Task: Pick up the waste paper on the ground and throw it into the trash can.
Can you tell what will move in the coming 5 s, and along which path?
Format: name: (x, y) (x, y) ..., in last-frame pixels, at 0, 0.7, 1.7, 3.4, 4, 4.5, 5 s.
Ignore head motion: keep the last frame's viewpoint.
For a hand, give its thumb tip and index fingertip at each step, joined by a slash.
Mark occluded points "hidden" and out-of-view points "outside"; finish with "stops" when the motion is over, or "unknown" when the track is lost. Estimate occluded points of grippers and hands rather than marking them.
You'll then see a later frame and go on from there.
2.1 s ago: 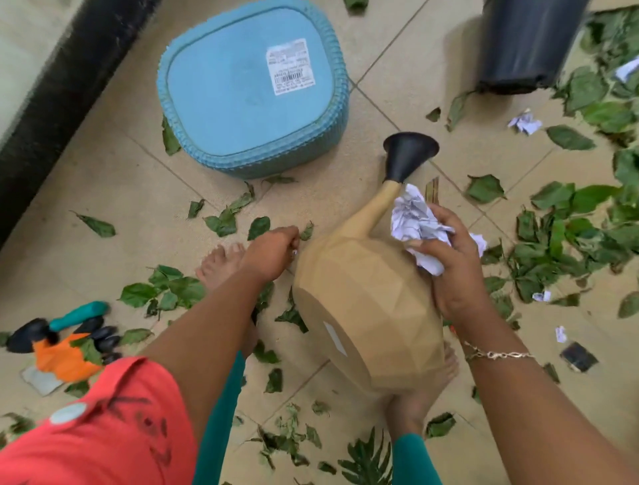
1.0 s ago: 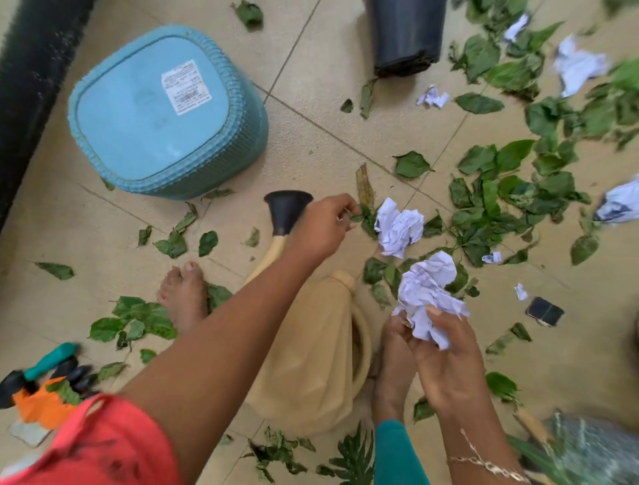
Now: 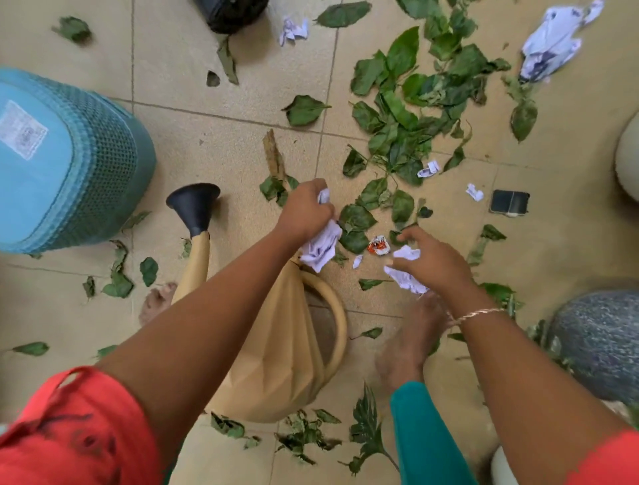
crumpled white paper ball: (406, 272) (443, 286) hidden hidden hidden hidden hidden
crumpled white paper ball: (321, 241) (321, 274) (329, 286) hidden hidden hidden hidden
left hand: (327, 206)/(326, 207) (349, 245)/(354, 239) (341, 221)/(339, 218) unknown
right hand: (390, 258)/(399, 240) (439, 265)/(449, 269) unknown

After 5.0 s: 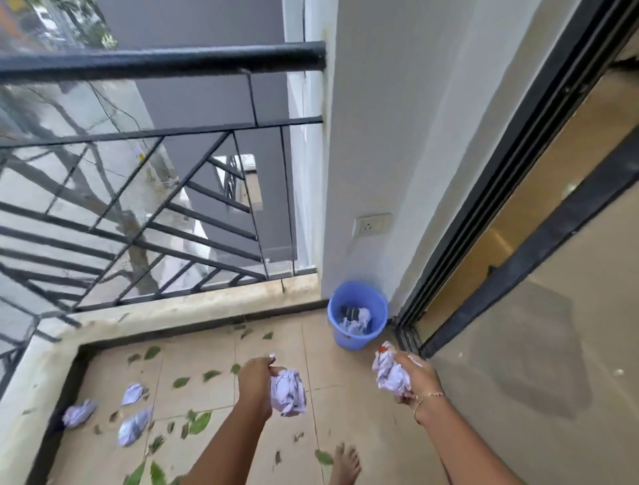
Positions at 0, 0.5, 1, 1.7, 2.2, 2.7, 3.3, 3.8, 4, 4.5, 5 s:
crumpled white paper ball: (391, 372) (387, 296) (373, 294) (374, 286) hidden hidden hidden hidden hidden hidden hidden
crumpled white paper ball: (288, 391) (329, 310) (330, 298) (341, 291) (355, 282) (358, 285) hidden hidden hidden hidden hidden
left hand: (273, 362)/(277, 370) (318, 293)/(320, 294) (323, 281)/(324, 282) (331, 279)/(333, 277) (343, 276)/(346, 275) (356, 269)/(359, 279) (279, 344)/(270, 345) outside outside unknown
right hand: (387, 355)/(387, 360) (384, 282)/(384, 288) (368, 286)/(372, 283) (374, 279)/(381, 284) (388, 289)/(393, 297) (384, 290)/(387, 294) (320, 338)/(318, 326) outside outside outside outside

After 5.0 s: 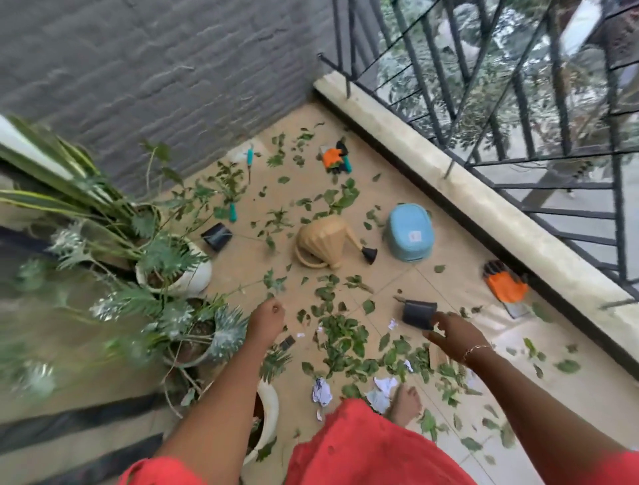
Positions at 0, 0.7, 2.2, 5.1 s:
long crumpled white paper: (321, 391) (321, 391) (321, 363) (361, 364)
small flat white paper scrap: hidden (295, 327) (295, 327) (320, 373)
small folded white paper scrap: (321, 328) (321, 328) (321, 328) (319, 364)
left hand: (281, 308)/(285, 313) (274, 310)/(276, 316) (293, 344)/(291, 342) (321, 373)/(320, 368)
right hand: (425, 330)/(431, 319) (340, 351)/(348, 345) (323, 366)/(321, 361) (363, 374)/(360, 369)

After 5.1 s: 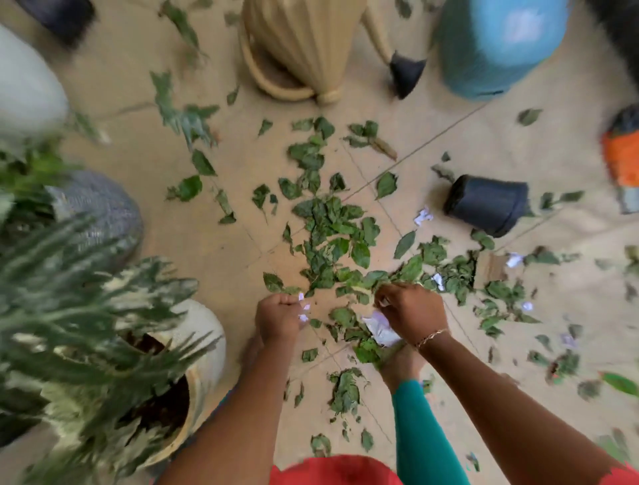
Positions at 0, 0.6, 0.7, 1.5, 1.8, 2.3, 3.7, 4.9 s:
long crumpled white paper: (384, 302) outside outside outside outside hidden hidden hidden
small flat white paper scrap: (303, 316) (431, 379) (468, 430) outside outside hidden hidden hidden
small folded white paper scrap: (301, 298) (451, 358) (493, 407) outside outside hidden hidden hidden
thin white paper scrap: (438, 281) (438, 281) (438, 281) (438, 281) (438, 281) (438, 281) (438, 281) (459, 281)
left hand: (304, 310)/(302, 305) (433, 365)/(445, 372) (476, 411)/(489, 426) outside outside outside outside (420, 219)/(422, 225)
right hand: (387, 318)/(385, 311) outside/(535, 464) outside outside outside outside outside (462, 287)/(462, 287)

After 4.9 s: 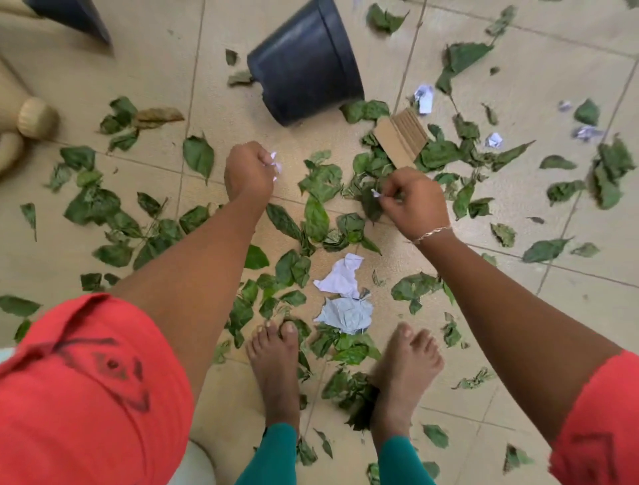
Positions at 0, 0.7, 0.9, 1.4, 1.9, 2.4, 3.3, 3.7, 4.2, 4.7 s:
small crumpled white paper scrap: (275, 165) (307, 208) (308, 214) (288, 201) (288, 201) (288, 201) (280, 192) (263, 207) (248, 217) (247, 237)
brown cardboard piece: (401, 137) (412, 137) (452, 130) hidden hidden hidden hidden hidden hidden hidden
torn white paper piece: (340, 277) (340, 277) (340, 277) (340, 277) (343, 274) (344, 277) hidden hidden (257, 254) (261, 270)
wrinkled greyish paper piece: (345, 314) (345, 314) (345, 314) (345, 314) (345, 314) (347, 306) (337, 229) (327, 228) (340, 233) (300, 230)
small white paper scrap: (424, 98) (424, 98) (424, 98) (426, 111) (420, 216) hidden hidden hidden hidden hidden
left hand: (272, 161)/(272, 168) (312, 206)/(317, 202) (310, 216)/(324, 209) (348, 264)/(343, 239) (335, 252)/(337, 252) (333, 273)/(328, 259) (279, 189)/(276, 186) (263, 207)/(256, 206) (252, 214)/(251, 223) (248, 235)/(248, 239)
right hand: (385, 197)/(385, 197) (428, 126)/(429, 120) (465, 133)/(450, 108) (426, 102)/(434, 92) (411, 218)/(408, 223) (360, 322)/(365, 311) (331, 229)/(318, 212) (324, 225)/(317, 215) (349, 230)/(336, 224) (301, 219)/(297, 218)

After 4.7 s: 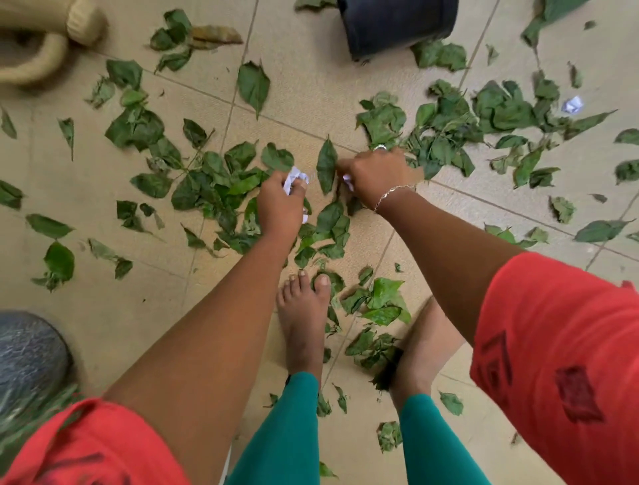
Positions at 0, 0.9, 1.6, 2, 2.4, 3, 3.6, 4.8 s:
small crumpled white paper scrap: (296, 179) (608, 189) outside outside outside hidden hidden hidden
torn white paper piece: (305, 216) hidden hidden hidden outside hidden hidden hidden
wrinkled greyish paper piece: (347, 181) outside outside outside outside hidden hidden hidden
left hand: (297, 176)/(295, 182) outside outside outside outside outside outside outside
right hand: (352, 168)/(346, 167) outside outside outside outside outside outside outside

